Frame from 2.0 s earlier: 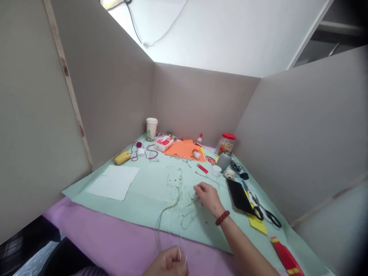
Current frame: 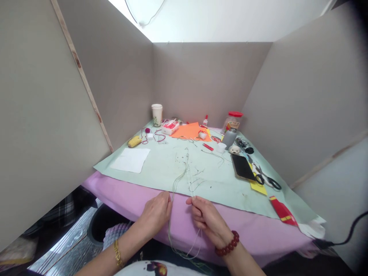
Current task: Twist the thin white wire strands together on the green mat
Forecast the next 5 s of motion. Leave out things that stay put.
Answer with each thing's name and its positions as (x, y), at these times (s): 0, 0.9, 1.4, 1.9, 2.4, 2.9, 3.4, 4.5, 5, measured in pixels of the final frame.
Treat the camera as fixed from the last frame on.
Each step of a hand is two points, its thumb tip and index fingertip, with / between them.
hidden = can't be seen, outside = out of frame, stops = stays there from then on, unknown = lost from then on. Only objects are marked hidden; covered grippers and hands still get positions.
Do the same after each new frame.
bundle of thin pale strands: (173, 211) (186, 208) (184, 208) (180, 207) (180, 206) (189, 227) (189, 196) (179, 185) (195, 181)
left hand: (170, 199)/(169, 205) (188, 225)/(183, 231) (183, 222)/(181, 236) (184, 231)/(182, 248) (188, 260)/(182, 271) outside (181, 237)/(186, 241) (189, 157)/(188, 159) (190, 157)/(189, 158)
right hand: (192, 197)/(189, 203) (188, 193)/(188, 198) (187, 191)/(189, 194) (186, 191)/(194, 195) (186, 190)/(191, 193) (186, 196)/(187, 197) (190, 197)/(192, 205) unknown

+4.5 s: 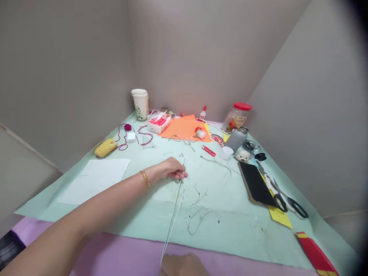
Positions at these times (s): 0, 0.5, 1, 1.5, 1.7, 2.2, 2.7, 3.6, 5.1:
bundle of thin pale strands: (173, 219) (200, 233) (189, 256) (189, 225) (187, 222) (182, 206) (183, 208) (183, 198) (181, 201)

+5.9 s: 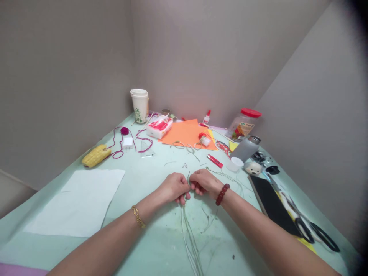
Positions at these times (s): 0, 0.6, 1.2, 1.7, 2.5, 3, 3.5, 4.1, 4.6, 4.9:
bundle of thin pale strands: (187, 228) (187, 229) (188, 228) (190, 230) (195, 240) (199, 257) outside (196, 248) (194, 239) (195, 241)
right hand: (192, 182)/(193, 185) (190, 182)/(192, 185) (192, 184)/(194, 189) (193, 186)/(193, 188) (193, 181)/(195, 182) (220, 217)/(209, 217) outside (292, 176)/(290, 163) (203, 182)/(199, 186) (192, 207)/(196, 214)

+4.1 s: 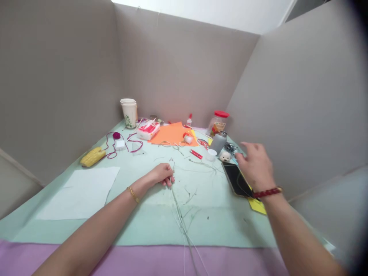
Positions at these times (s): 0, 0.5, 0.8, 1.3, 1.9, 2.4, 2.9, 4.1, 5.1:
bundle of thin pale strands: (181, 216) (179, 209) (179, 209) (178, 210) (177, 207) (177, 207) (177, 208) (177, 207) (178, 211)
right hand: (239, 153)/(239, 145) (184, 168)/(182, 171) (176, 185)/(179, 190) (178, 191)/(180, 195) (180, 167)/(178, 171) (181, 165)/(180, 170) (180, 167)/(178, 168) (175, 172)/(178, 172) (175, 172)/(179, 171)

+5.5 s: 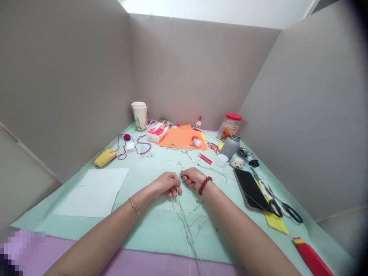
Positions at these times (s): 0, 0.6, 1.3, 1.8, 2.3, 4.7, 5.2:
bundle of thin pale strands: (185, 221) (185, 226) (184, 227) (186, 242) (141, 241) (154, 223) (154, 228)
left hand: (183, 184)/(179, 184) (184, 190)/(179, 189) (184, 192)/(180, 191) (184, 196)/(180, 197) (153, 229)/(147, 232) (187, 166)/(181, 177) (185, 174)/(181, 177)

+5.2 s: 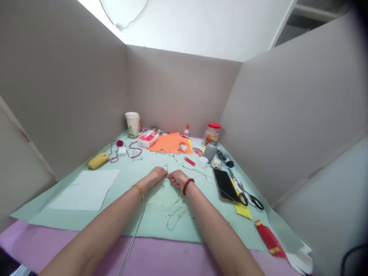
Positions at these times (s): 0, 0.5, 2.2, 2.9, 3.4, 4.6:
right hand: (168, 177)/(171, 178) (206, 169)/(206, 174) (172, 171)/(171, 172) (171, 172)/(170, 174) (170, 173)/(168, 177) unknown

